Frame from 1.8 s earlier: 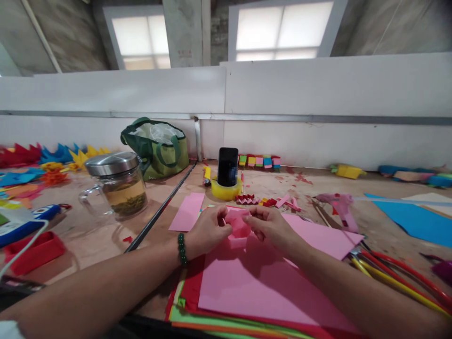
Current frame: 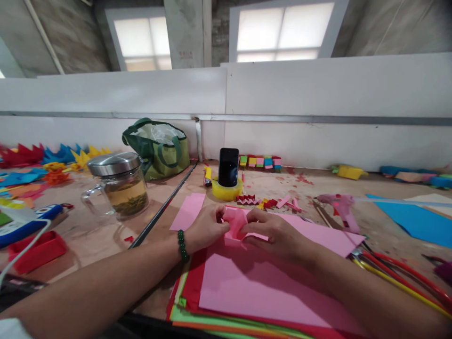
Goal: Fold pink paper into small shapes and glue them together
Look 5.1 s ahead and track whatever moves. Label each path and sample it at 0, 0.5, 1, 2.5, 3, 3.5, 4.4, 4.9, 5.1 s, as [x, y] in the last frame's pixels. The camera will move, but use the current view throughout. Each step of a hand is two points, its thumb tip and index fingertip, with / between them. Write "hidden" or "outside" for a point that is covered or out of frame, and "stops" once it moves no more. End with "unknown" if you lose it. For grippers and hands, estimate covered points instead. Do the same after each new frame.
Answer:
small pink paper box: [235, 227] [234, 229] [235, 233] [234, 228] [234, 231] [235, 238] [239, 237] [241, 237] [240, 234]
left hand: [224, 226]/[228, 224] [225, 229]/[229, 227] [229, 233]/[235, 232] [231, 223]/[236, 230] [236, 235]/[230, 239] [235, 232]/[226, 237] [235, 235]/[240, 240] [231, 233]/[239, 231] [235, 217]/[237, 216]
right hand: [247, 236]/[242, 240] [249, 234]/[244, 232] [249, 236]/[239, 242] [245, 224]/[241, 227] [247, 236]/[241, 234] [247, 225]/[246, 228] [244, 218]/[240, 232] [241, 230]/[242, 235] [246, 227]/[244, 233]

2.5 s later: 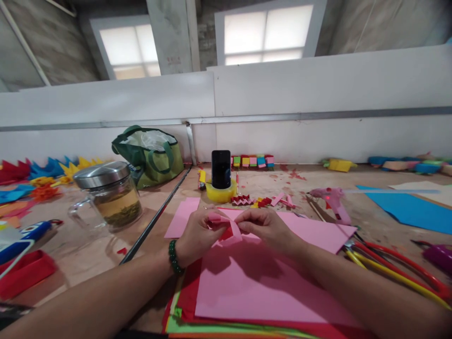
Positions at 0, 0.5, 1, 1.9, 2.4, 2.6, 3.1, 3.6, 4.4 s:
small pink paper box: [228, 231] [229, 233] [229, 240] [233, 240] [236, 239] [234, 236] [239, 235] [236, 231] [235, 229]
left hand: [225, 225]/[230, 232] [231, 237]/[226, 241] [230, 234]/[221, 240] [230, 237]/[236, 241] [226, 236]/[233, 233] [228, 219]/[231, 218] [239, 224]/[248, 227] [239, 248]/[241, 208] [235, 240]/[245, 215]
right hand: [238, 226]/[235, 229] [241, 237]/[236, 236] [239, 227]/[238, 230] [237, 219]/[234, 234] [236, 232]/[237, 236] [240, 228]/[239, 234] [245, 226]/[235, 227] [248, 228]/[242, 231] [244, 226]/[248, 237]

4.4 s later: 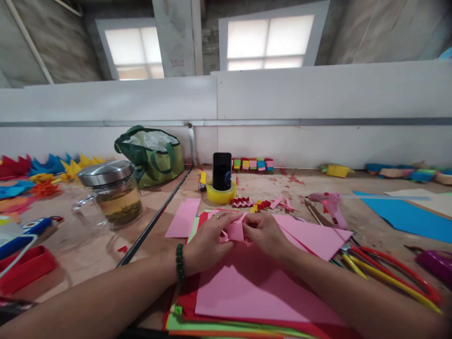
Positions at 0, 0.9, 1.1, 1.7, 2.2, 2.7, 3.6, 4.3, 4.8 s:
small pink paper box: [235, 230] [236, 226] [230, 230] [246, 223] [240, 229] [250, 232] [238, 245] [239, 238] [237, 239]
left hand: [235, 241]/[245, 216] [234, 240]/[241, 211] [233, 240]/[243, 223] [223, 213]/[222, 203] [218, 218]/[226, 210] [224, 228]/[241, 215] [232, 249]/[235, 256] [237, 249]/[238, 247] [237, 250]/[241, 245]
right hand: [244, 227]/[248, 238] [233, 227]/[238, 239] [232, 233]/[236, 238] [249, 224]/[248, 221] [269, 230]/[264, 233] [255, 242]/[258, 247] [243, 251]/[239, 239] [239, 250]/[232, 231] [243, 230]/[236, 233]

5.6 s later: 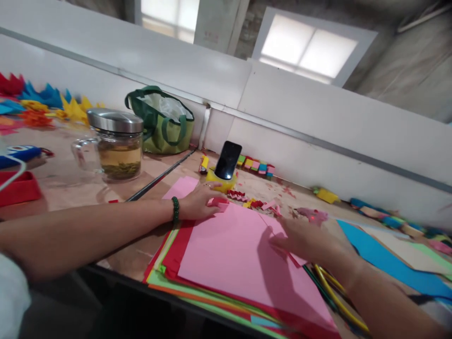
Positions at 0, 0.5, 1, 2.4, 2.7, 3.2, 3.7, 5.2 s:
pink paper sheet with diagonal fold: [284, 237] [256, 228] [248, 227] [243, 236] [241, 238] [241, 239] [240, 236] [236, 215]
left hand: [220, 210]/[227, 202] [229, 244]/[244, 206] [229, 243]/[236, 245] [222, 242]/[233, 217] [223, 258]/[234, 259] [210, 262]/[205, 249] [215, 165]/[222, 163] [232, 187]/[236, 185]
right hand: [274, 233]/[279, 231] [283, 242]/[266, 230] [255, 252]/[247, 236] [263, 250]/[265, 229] [256, 263]/[245, 257] [291, 272]/[275, 274] [253, 190]/[241, 188] [254, 230]/[251, 229]

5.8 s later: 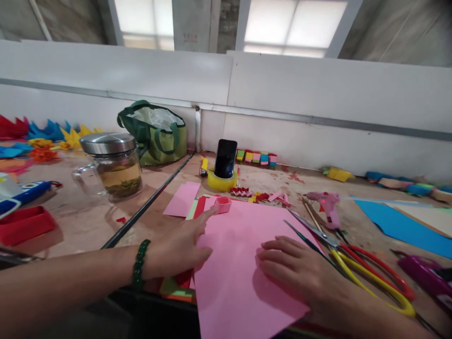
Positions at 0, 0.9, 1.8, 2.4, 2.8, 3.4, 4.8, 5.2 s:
pink paper sheet with diagonal fold: [244, 268] [254, 262] [244, 256] [243, 256] [242, 259] [242, 261] [250, 246] [246, 241]
left hand: [206, 248]/[216, 206] [232, 270]/[218, 280] [242, 239]/[237, 220] [240, 231]/[239, 237] [240, 229]/[241, 236] [238, 228]/[243, 235] [229, 288]/[230, 280] [222, 286]/[223, 279]
right hand: [276, 285]/[257, 274] [303, 289]/[265, 252] [248, 244]/[261, 247] [245, 228]/[256, 244] [243, 234]/[247, 246] [243, 234]/[246, 247] [254, 227]/[246, 222] [251, 274]/[245, 280]

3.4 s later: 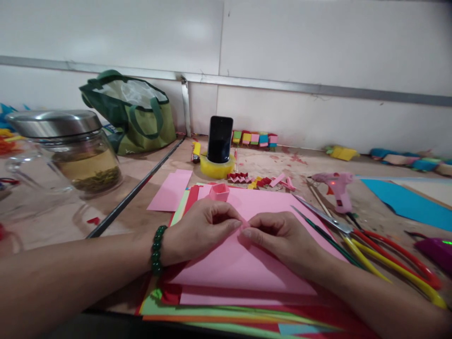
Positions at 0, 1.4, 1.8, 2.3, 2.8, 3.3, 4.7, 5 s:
pink paper sheet with diagonal fold: [244, 261] [253, 243] [247, 237] [251, 246] [250, 248] [249, 250] [255, 244] [255, 234]
left hand: [238, 223]/[243, 231] [228, 303]/[230, 288] [219, 299]/[220, 287] [220, 299]/[230, 286] unknown
right hand: [243, 231]/[248, 245] [256, 220]/[246, 214] [255, 277]/[248, 284] unknown

